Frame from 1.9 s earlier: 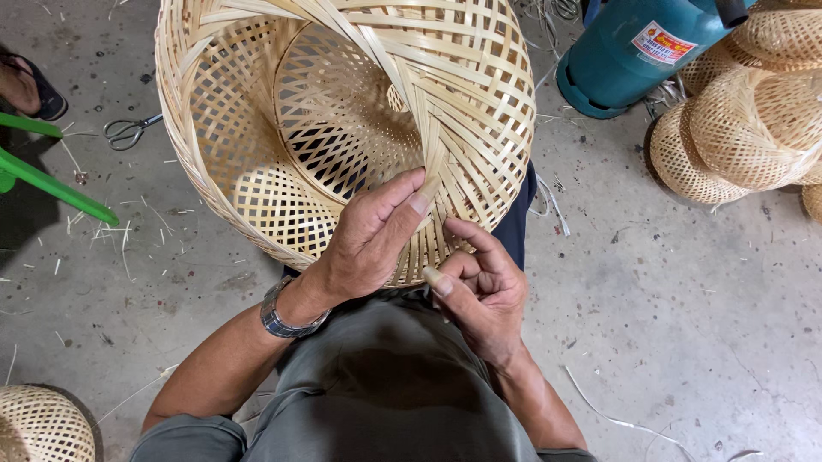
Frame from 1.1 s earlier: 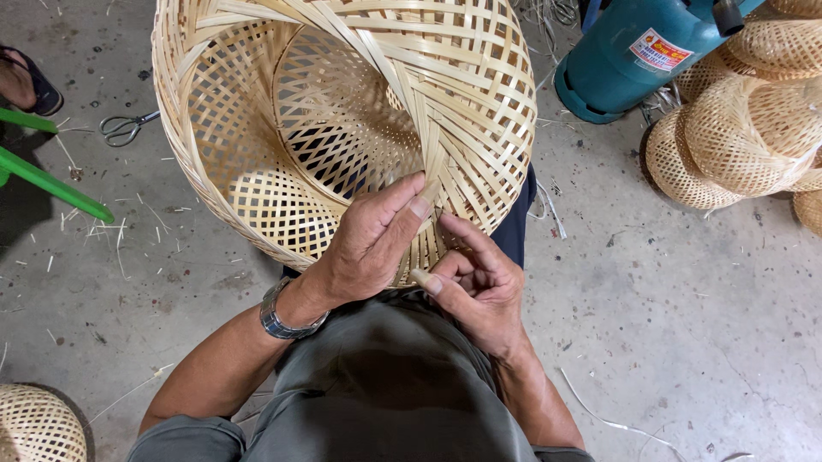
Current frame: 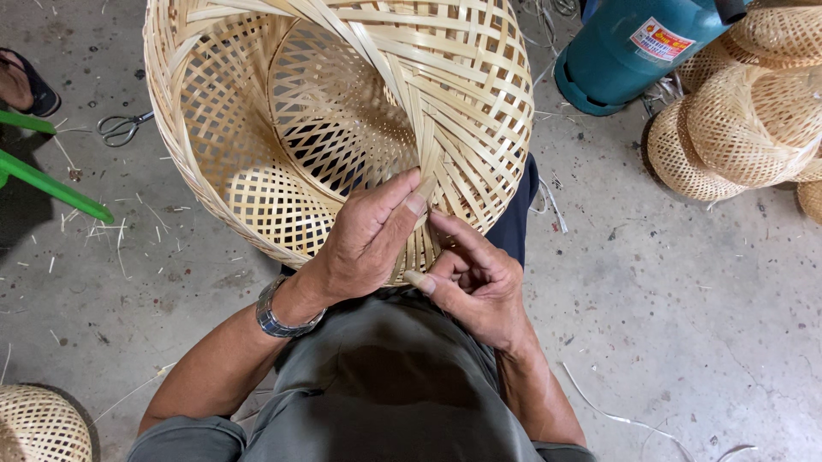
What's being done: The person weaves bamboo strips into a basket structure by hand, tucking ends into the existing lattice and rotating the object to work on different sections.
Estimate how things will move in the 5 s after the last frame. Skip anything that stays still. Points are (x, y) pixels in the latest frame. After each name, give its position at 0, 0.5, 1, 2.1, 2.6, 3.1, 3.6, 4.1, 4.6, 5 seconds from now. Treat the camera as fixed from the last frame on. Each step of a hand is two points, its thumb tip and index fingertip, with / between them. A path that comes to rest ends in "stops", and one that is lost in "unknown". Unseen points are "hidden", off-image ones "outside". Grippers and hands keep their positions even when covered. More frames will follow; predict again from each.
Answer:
large woven bamboo basket: (339, 113) (339, 114) (340, 111) (338, 104) (336, 107) (343, 96) (342, 96) (343, 95) (353, 97) (354, 101)
left hand: (419, 203)/(431, 183) (419, 203)/(436, 184) (415, 202)/(427, 168) (424, 192)/(441, 174) (450, 212)/(456, 194) (428, 216)/(433, 179) (430, 197)/(435, 186) (445, 203)/(433, 180) (461, 211)/(452, 183) (443, 221)/(469, 181)
right hand: (423, 284)/(437, 217) (427, 286)/(438, 211) (417, 280)/(433, 207) (447, 253)/(462, 207) (447, 230)/(493, 205) (432, 239)/(499, 152) (438, 212)/(488, 156) (428, 232)/(492, 163) (478, 244)/(487, 223) (460, 252)/(469, 212)

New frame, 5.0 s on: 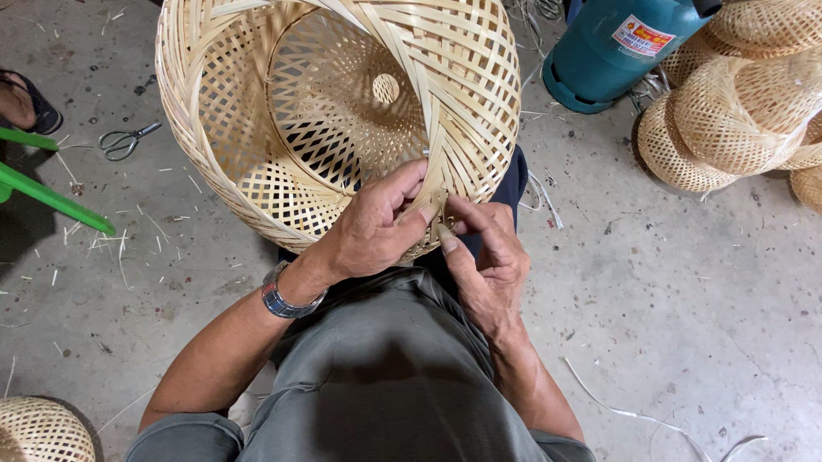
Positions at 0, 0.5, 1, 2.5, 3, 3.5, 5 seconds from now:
large woven bamboo basket: (338, 100) (337, 100) (333, 102) (327, 101) (326, 102) (319, 94) (316, 95)
left hand: (428, 211)/(452, 171) (435, 215)/(452, 170) (437, 216)/(453, 176) (425, 202)/(434, 176) (418, 198)/(433, 173) (430, 198)/(437, 181) (408, 191)/(423, 177)
right hand: (448, 242)/(454, 202) (464, 214)/(514, 166) (458, 202)/(503, 153) (442, 232)/(456, 208) (430, 224)/(435, 200) (432, 234)/(441, 197) (425, 267)/(433, 197)

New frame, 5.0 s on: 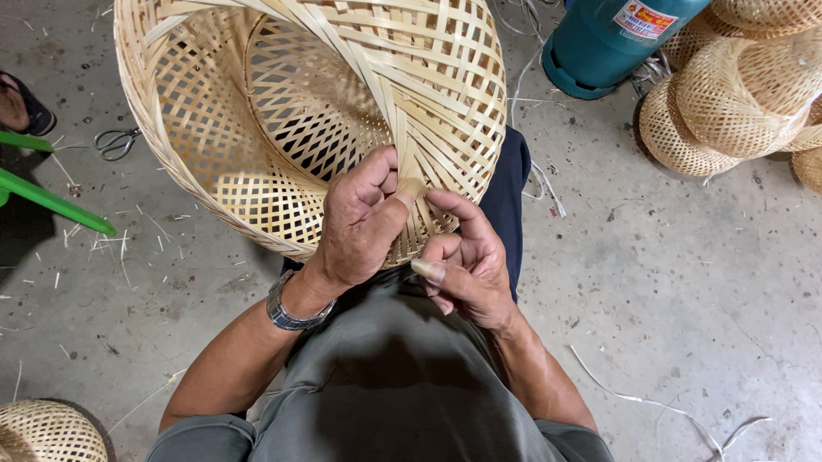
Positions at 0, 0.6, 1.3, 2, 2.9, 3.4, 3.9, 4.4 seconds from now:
large woven bamboo basket: (311, 92) (306, 93) (313, 100) (322, 98) (331, 100) (326, 103) (322, 104) (318, 103)
left hand: (408, 189)/(423, 175) (420, 200)/(431, 162) (414, 206)/(432, 162) (420, 199)/(438, 161) (407, 172)/(419, 152) (398, 172)/(419, 164) stops
right hand: (427, 266)/(434, 194) (434, 268)/(440, 195) (442, 270)/(439, 194) (447, 253)/(463, 195) (440, 231)/(461, 196) (412, 236)/(442, 194) (416, 233)/(448, 196) (413, 233)/(441, 199)

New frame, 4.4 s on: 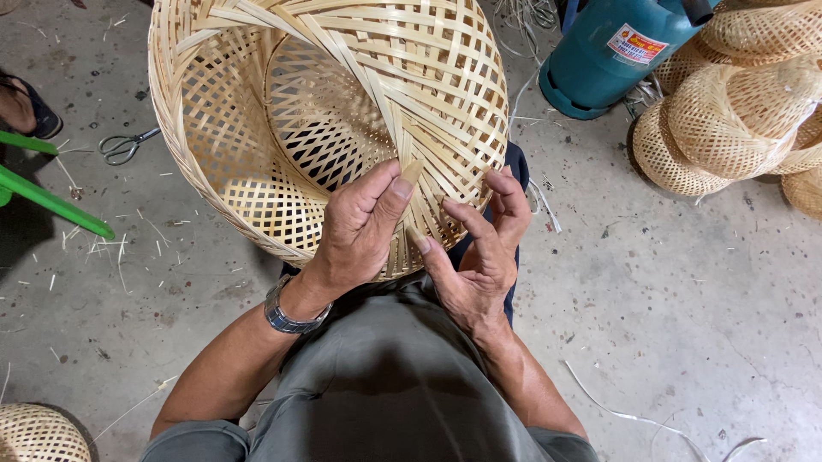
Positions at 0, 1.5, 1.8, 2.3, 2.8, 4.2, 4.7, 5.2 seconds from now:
large woven bamboo basket: (329, 113) (346, 114) (345, 114) (344, 111) (340, 109) (329, 95) (330, 92) (316, 97)
left hand: (406, 186)/(423, 171) (421, 191)/(434, 174) (416, 171)/(431, 168) (421, 164)/(428, 170) (440, 180)/(441, 168) (425, 174)/(423, 157) (433, 180)/(434, 144) (429, 191)/(430, 151)
right hand: (416, 240)/(444, 207) (449, 220)/(520, 165) (454, 210)/(509, 164) (431, 236)/(446, 209) (439, 230)/(467, 201) (433, 201)/(478, 146) (460, 213)/(495, 177) (441, 221)/(443, 190)

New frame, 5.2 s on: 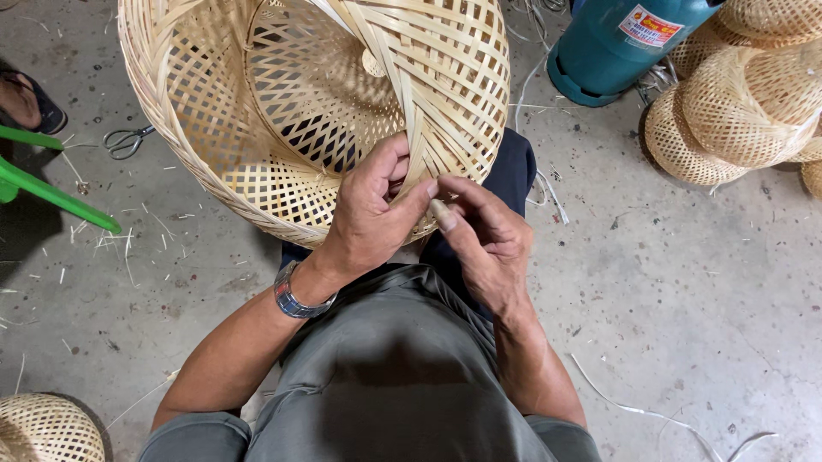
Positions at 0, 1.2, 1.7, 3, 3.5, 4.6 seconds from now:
large woven bamboo basket: (315, 85) (304, 82) (300, 81) (294, 84) (285, 87) (306, 86)
left hand: (432, 182)/(433, 141) (430, 188)/(424, 149) (428, 185)/(421, 154) (423, 189)/(421, 150) (425, 189)/(421, 155) (425, 198)/(423, 164)
right hand: (444, 214)/(447, 181) (426, 242)/(446, 176) (420, 237)/(439, 173) (424, 240)/(445, 172) (429, 246)/(442, 173) (429, 236)/(435, 178)

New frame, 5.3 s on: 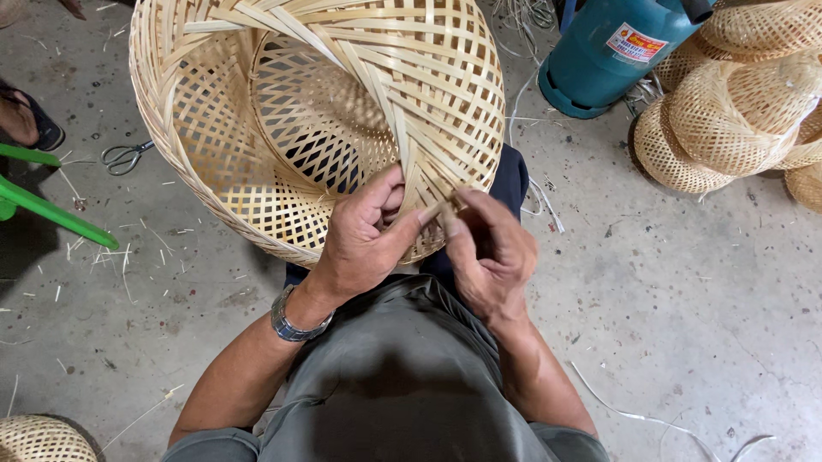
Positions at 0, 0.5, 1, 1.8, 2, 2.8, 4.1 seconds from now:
large woven bamboo basket: (317, 105) (327, 110) (329, 109) (307, 85) (308, 91) (459, 78) (479, 126)
left hand: (427, 211)/(426, 161) (420, 204)/(429, 190) (434, 188)/(436, 150) (409, 185)/(432, 145) (421, 177)/(434, 151) (506, 212)/(500, 207) (523, 212)/(506, 210)
right hand: (452, 217)/(464, 189) (446, 219)/(506, 153) (439, 216)/(506, 157) (431, 223)/(447, 194) (418, 229)/(430, 200) (513, 238)/(511, 205) (520, 245)/(526, 210)

